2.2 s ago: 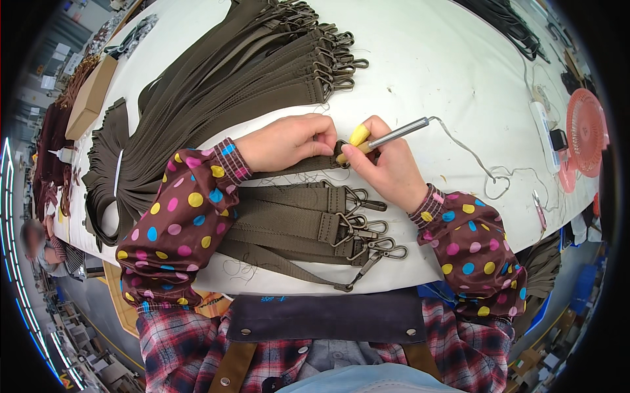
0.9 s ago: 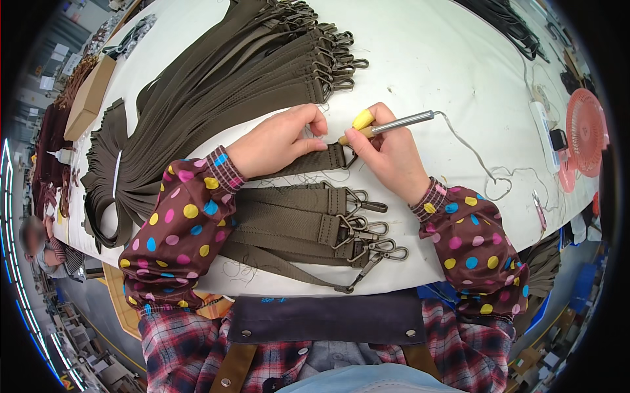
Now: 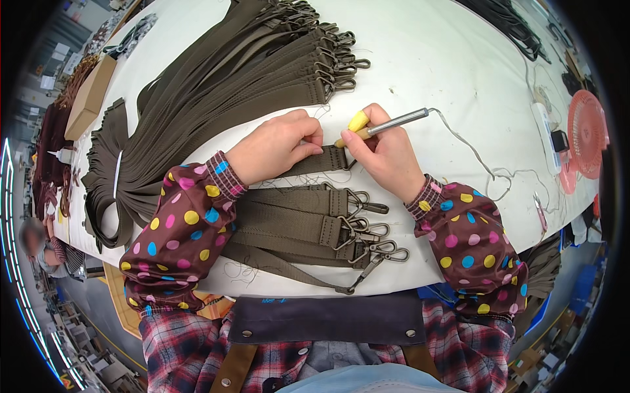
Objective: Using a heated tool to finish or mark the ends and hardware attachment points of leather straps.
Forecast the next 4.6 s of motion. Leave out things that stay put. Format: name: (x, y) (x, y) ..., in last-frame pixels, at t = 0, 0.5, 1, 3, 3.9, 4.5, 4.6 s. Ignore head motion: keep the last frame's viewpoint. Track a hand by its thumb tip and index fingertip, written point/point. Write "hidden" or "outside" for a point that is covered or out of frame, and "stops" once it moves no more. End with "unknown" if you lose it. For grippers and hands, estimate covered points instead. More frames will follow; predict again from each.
olive strap with snap hook: (281, 173) (280, 173) (280, 173) (293, 161) (285, 168) stops
left hand: (315, 151)/(313, 141) (320, 139)/(315, 139) (321, 138)/(315, 138) (315, 144)/(309, 139) (327, 154)/(327, 149) (325, 134)/(319, 134) (325, 133)/(318, 133)
right hand: (343, 135)/(358, 131) (343, 136)/(358, 132) (341, 136)/(357, 131) (347, 145)/(359, 141) (350, 146)/(360, 142) (347, 133)/(361, 129) (344, 132)/(358, 129)

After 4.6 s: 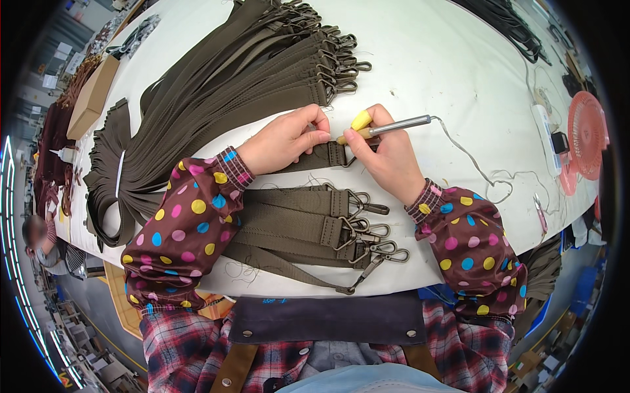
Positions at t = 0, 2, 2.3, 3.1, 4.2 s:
corded heated pen tool: (384, 129) (386, 127) (385, 127) (414, 192) (388, 145)
olive strap with snap hook: (283, 167) (285, 168) (284, 169) (271, 204) (286, 199)
olive strap with snap hook: (263, 105) (263, 105) (263, 105) (265, 105) (277, 157)
left hand: (327, 135)/(320, 134) (333, 132)/(323, 134) (334, 131)/(325, 132) (301, 111)/(297, 92) (322, 149)/(328, 137)
right hand: (346, 134)/(360, 131) (349, 131)/(363, 130) (349, 132)/(363, 130) (384, 204)/(383, 189) (366, 149)/(370, 134)

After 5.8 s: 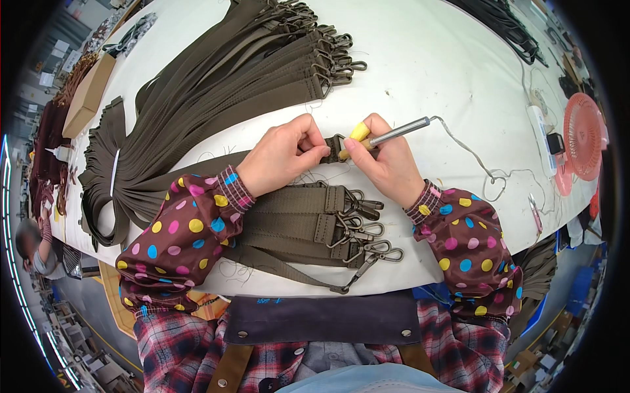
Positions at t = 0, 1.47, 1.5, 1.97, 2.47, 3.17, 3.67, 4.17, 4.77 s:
corded heated pen tool: (385, 137) (380, 139) (381, 138) (384, 134) (383, 133) (381, 129) (379, 130) (377, 131) (400, 137)
olive strap with snap hook: (271, 157) (275, 163) (276, 164) (276, 168) (276, 169) (274, 166) (273, 167) (272, 167) (270, 155)
left hand: (325, 151)/(314, 147) (323, 150)/(320, 145) (324, 147)/(321, 142) (323, 140)/(319, 139) (324, 140)/(317, 140) (318, 142)/(311, 135) (323, 138)/(312, 135) (322, 137)/(312, 135) (309, 162)/(299, 147)

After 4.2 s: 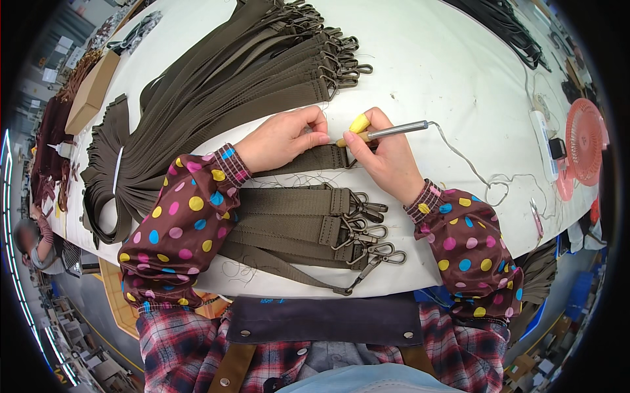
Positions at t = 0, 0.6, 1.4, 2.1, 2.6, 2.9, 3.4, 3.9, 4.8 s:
corded heated pen tool: (382, 134) (406, 140) (402, 149) (389, 157) (387, 159) (391, 156) (393, 153) (392, 155) (386, 144)
left hand: (327, 139)/(317, 136) (314, 163)/(305, 148) (339, 158)/(322, 143) (324, 149)/(314, 150) unknown
right hand: (346, 136)/(359, 134) (362, 134)/(372, 130) (361, 151)/(371, 148) (348, 163)/(358, 159) (346, 163)/(358, 159) (350, 161)/(362, 156) (353, 159)/(365, 157) (352, 159)/(365, 156) (349, 146)/(361, 143)

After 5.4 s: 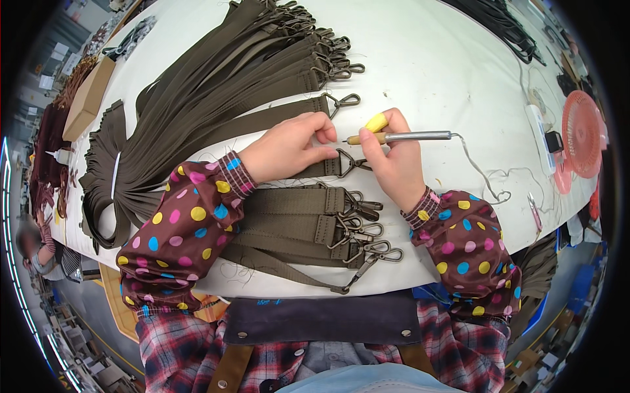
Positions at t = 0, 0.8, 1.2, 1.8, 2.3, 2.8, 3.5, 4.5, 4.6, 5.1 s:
corded heated pen tool: (398, 137) (384, 141) (383, 141) (403, 131) (424, 123) (429, 108) (438, 101) (438, 100) (434, 101) (438, 108)
olive strap with snap hook: (281, 171) (280, 171) (280, 171) (280, 165) (269, 206) (251, 195) hidden hidden hidden hidden
small bunch of olive straps: (290, 228) (290, 228) (290, 228) (290, 228) (290, 228) (279, 221) (218, 181) (102, 192) stops
left hand: (333, 151)/(326, 143) (330, 145)/(319, 145) (331, 144)/(319, 144) (327, 169)/(321, 141) (316, 215)/(315, 193) (251, 234)/(286, 184) (203, 168)/(208, 134) (213, 208)/(179, 173) (256, 195)/(227, 147) (249, 297)/(261, 279)
right hand: (357, 133)/(371, 134) (347, 144)/(360, 142) (346, 143)/(360, 141) (365, 126)/(376, 127) (387, 113)/(396, 115) (393, 98)/(399, 100) (406, 87)/(412, 91) (408, 89)/(412, 95) stops

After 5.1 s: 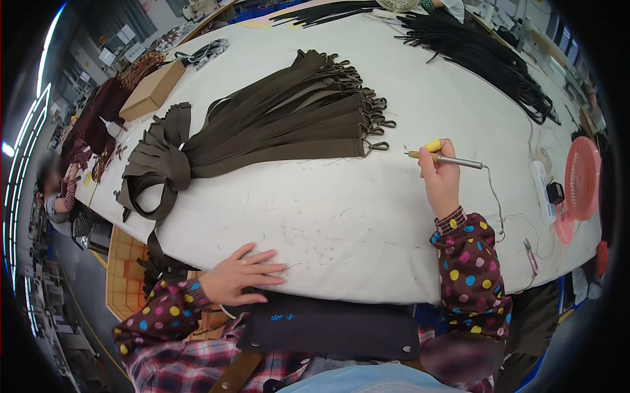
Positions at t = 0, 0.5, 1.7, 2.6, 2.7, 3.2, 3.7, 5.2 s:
corded heated pen tool: (444, 159) (447, 161) (397, 202) (396, 148) (407, 160) (420, 190) (421, 188) (417, 184)
olive strap with snap hook: (295, 150) (295, 150) (309, 202) (298, 180) (302, 182) (287, 217) (295, 206) (297, 199)
large bundle of olive straps: (268, 122) (278, 121) (282, 152) (273, 140) (277, 140) (283, 144) stops
left hand: (263, 294)/(278, 281) (258, 101)/(255, 88) (256, 113)/(251, 100) (330, 183)/(336, 164) (337, 189)/(340, 166) (356, 215)/(353, 210) (354, 222)/(358, 204) (357, 208)/(353, 202)
right hand: (422, 147)/(426, 151) (425, 148)/(431, 152) (368, 220)/(374, 180) (375, 157)/(382, 130) (387, 159)/(391, 139) (389, 184)/(384, 172) (393, 187)/(398, 192) (385, 193)/(391, 190)

